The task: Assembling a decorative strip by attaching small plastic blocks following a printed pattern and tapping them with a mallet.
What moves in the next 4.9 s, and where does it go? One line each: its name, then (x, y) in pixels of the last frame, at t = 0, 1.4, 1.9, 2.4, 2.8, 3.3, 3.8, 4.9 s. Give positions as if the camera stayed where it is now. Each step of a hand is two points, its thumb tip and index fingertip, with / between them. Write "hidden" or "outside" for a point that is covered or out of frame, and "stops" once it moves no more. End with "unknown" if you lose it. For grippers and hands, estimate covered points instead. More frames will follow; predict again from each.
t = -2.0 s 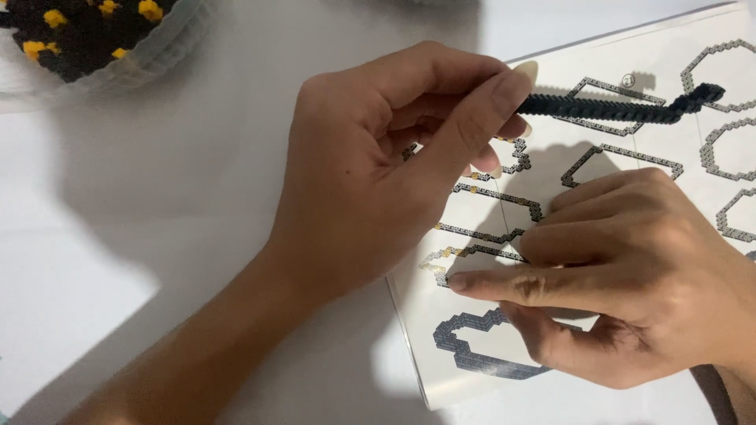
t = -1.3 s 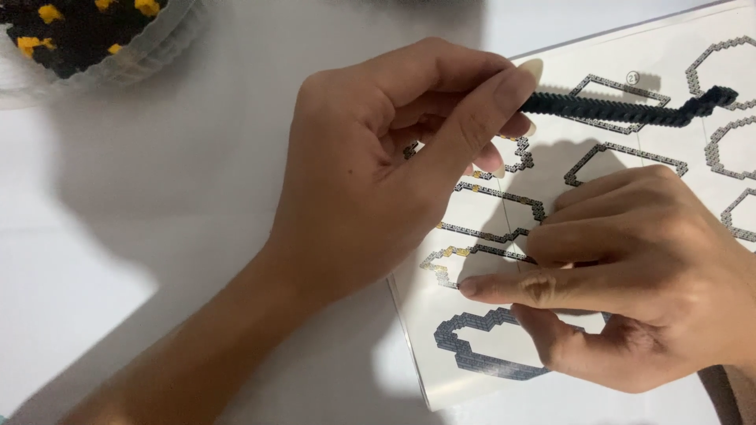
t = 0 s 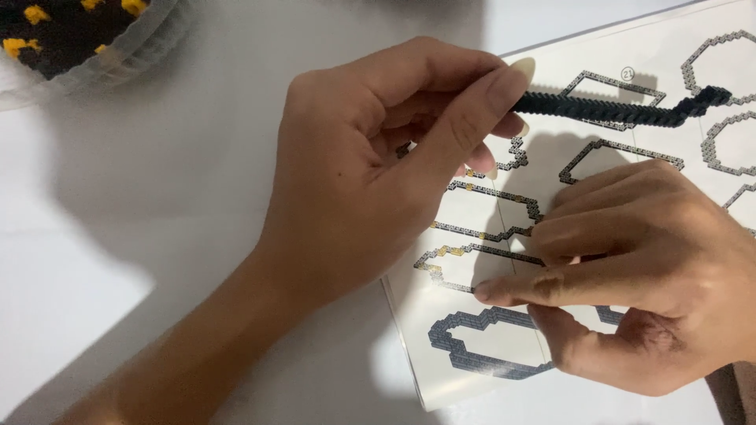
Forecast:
long black block strip: (593, 110) (596, 111) (597, 113) (598, 113) (598, 113) (597, 114) (624, 106) (694, 96)
left hand: (513, 89)/(520, 97) (505, 98)/(515, 103) (502, 100)/(512, 105) (499, 102)/(509, 106) (500, 101)/(510, 105) (496, 100)/(507, 105) (522, 83)/(528, 85) (504, 82)/(524, 107)
right hand: (528, 289)/(477, 293) (548, 276)/(498, 283) (545, 275)/(497, 290) (544, 275)/(505, 284) (561, 274)/(508, 296) (558, 272)/(533, 298) (569, 275)/(546, 311) (554, 199)/(536, 145)

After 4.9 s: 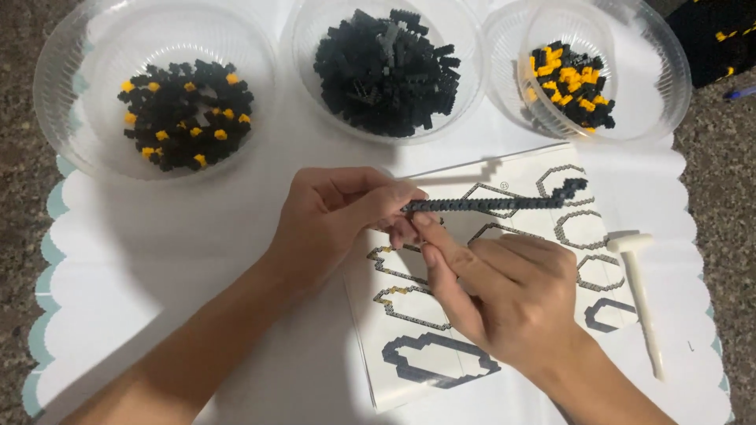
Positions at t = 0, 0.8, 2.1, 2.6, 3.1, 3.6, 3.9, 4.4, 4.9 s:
long black block strip: (484, 204) (478, 197) (481, 195) (477, 192) (469, 188) (469, 184) (464, 183) (461, 179) (461, 175)
left hand: (407, 193)/(421, 203) (405, 185)/(420, 197) (402, 180)/(418, 192) (400, 178)/(417, 191) (393, 175)/(412, 184) (390, 172)/(410, 183) (387, 172)/(406, 183) (380, 169)/(399, 180) (379, 169)/(400, 179)
right hand: (435, 248)/(423, 221) (447, 238)/(439, 212) (487, 230)/(477, 209) (482, 234)/(477, 207) (500, 222)/(487, 196) (512, 216)/(502, 191) (517, 215)/(506, 191) (526, 210)/(518, 188) (534, 208)/(524, 182)

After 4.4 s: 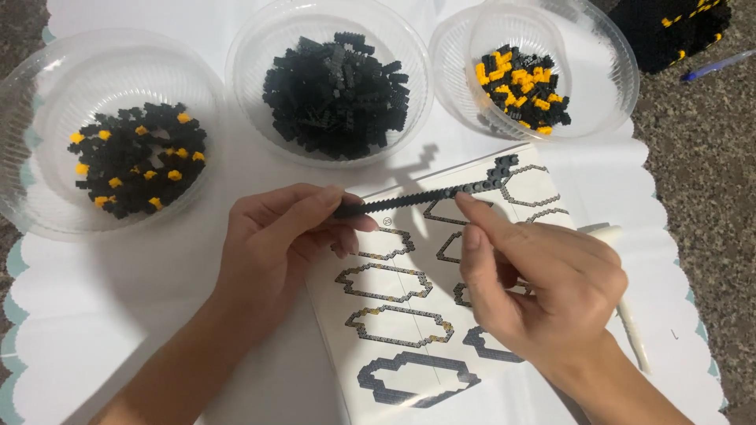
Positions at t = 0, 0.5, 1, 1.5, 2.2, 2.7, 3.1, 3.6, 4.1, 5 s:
long black block strip: (416, 198) (415, 195) (416, 193) (428, 218) (368, 295) (363, 288) stops
left hand: (332, 197)/(355, 206) (330, 198)/(355, 205) (332, 198)/(355, 206) (341, 206)/(362, 215) (430, 307)/(438, 290) (419, 286)/(434, 310) (423, 289)/(435, 308) (423, 289)/(429, 311) (423, 287)/(428, 313) (424, 287)/(433, 307)
right hand: (476, 227)/(466, 204) (484, 224)/(472, 198) (504, 213)/(493, 188) (612, 141)/(550, 138) (439, 274)/(477, 304) (473, 234)/(501, 276) (471, 299)/(486, 295) (442, 307)/(433, 324) (445, 301)/(437, 316) (490, 294)/(506, 297)

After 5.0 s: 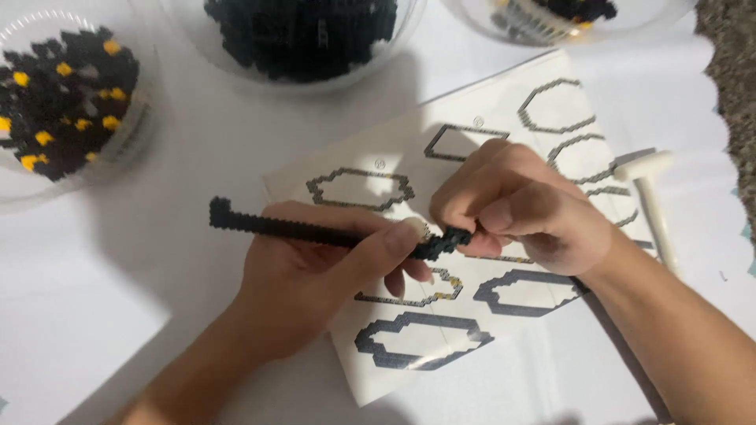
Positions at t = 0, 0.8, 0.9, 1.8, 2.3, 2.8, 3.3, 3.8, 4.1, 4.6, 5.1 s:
long black block strip: (335, 237) (310, 223) (302, 199) (302, 193) (289, 223) (287, 222) (284, 226) (279, 232) (273, 219) (286, 218) (284, 222)
left hand: (410, 233)/(424, 256) (411, 238)/(391, 172) (405, 233)/(397, 158) (405, 205)/(410, 223) (405, 242)/(420, 229) (396, 233)/(419, 230) (399, 237)/(422, 234) (396, 239)/(420, 242) (385, 226)/(398, 226) (400, 229)/(420, 236) (392, 220)/(420, 225)
right hand: (497, 237)/(517, 239) (405, 231)/(465, 251) (405, 227)/(451, 261) (439, 172)/(470, 224) outside outside outside outside outside (450, 194)/(443, 181) (441, 195)/(434, 159)

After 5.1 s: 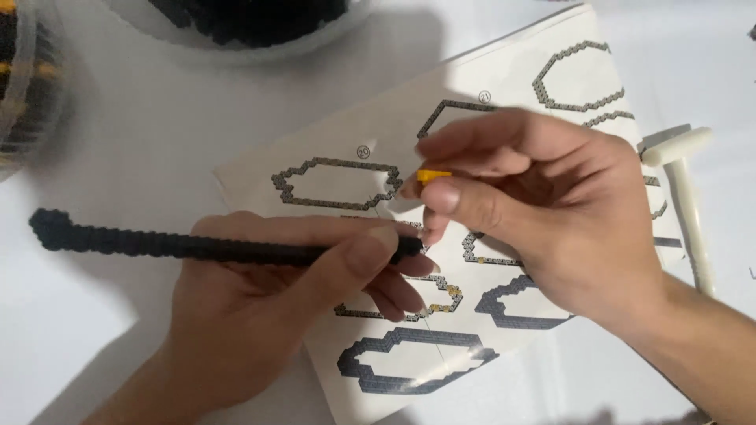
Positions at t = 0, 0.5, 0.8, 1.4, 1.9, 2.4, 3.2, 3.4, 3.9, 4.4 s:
long black block strip: (230, 250) (247, 244) (234, 240) (237, 237) (234, 231) (233, 225) (228, 239) (221, 249) (229, 237) (238, 239)
small yellow block: (432, 177) (434, 171) (424, 219) (422, 227) (420, 228) (418, 224) (419, 223) (416, 228) (407, 237) (411, 222)
left hand: (377, 242)/(413, 241) (373, 269)/(404, 228) (363, 265)/(391, 220) (361, 260)/(400, 244) (356, 255)/(392, 246) (359, 249)/(395, 242) (356, 273)/(381, 243) (355, 279)/(385, 247) (355, 267)/(391, 255) (366, 255)/(376, 238)
right hand: (439, 198)/(429, 151) (454, 196)/(435, 177) (448, 230)/(422, 213) (444, 228)/(426, 241) (439, 226)/(424, 247) (439, 229)/(422, 233) (435, 228)/(426, 235) (432, 237)/(425, 236) (460, 207)/(417, 221) (410, 247)/(400, 211)

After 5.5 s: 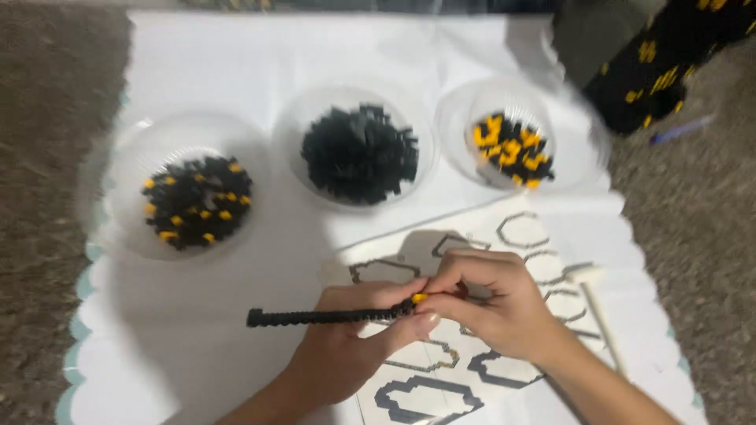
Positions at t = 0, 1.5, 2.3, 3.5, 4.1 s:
long black block strip: (340, 315) (330, 309) (319, 290) (325, 306) (322, 307)
small yellow block: (419, 297) (417, 297) (403, 283) (406, 286) (407, 279)
small black block: hidden hidden (434, 282) (415, 295) (438, 279)
left hand: (432, 321)/(432, 289) (418, 308)/(420, 292) (396, 288)/(405, 282) (400, 298)/(411, 286) (406, 293)/(412, 271)
right hand: (420, 305)/(426, 302) (395, 232)/(412, 244) (441, 291)/(437, 283) (418, 305)/(420, 291) (437, 288)/(443, 286)

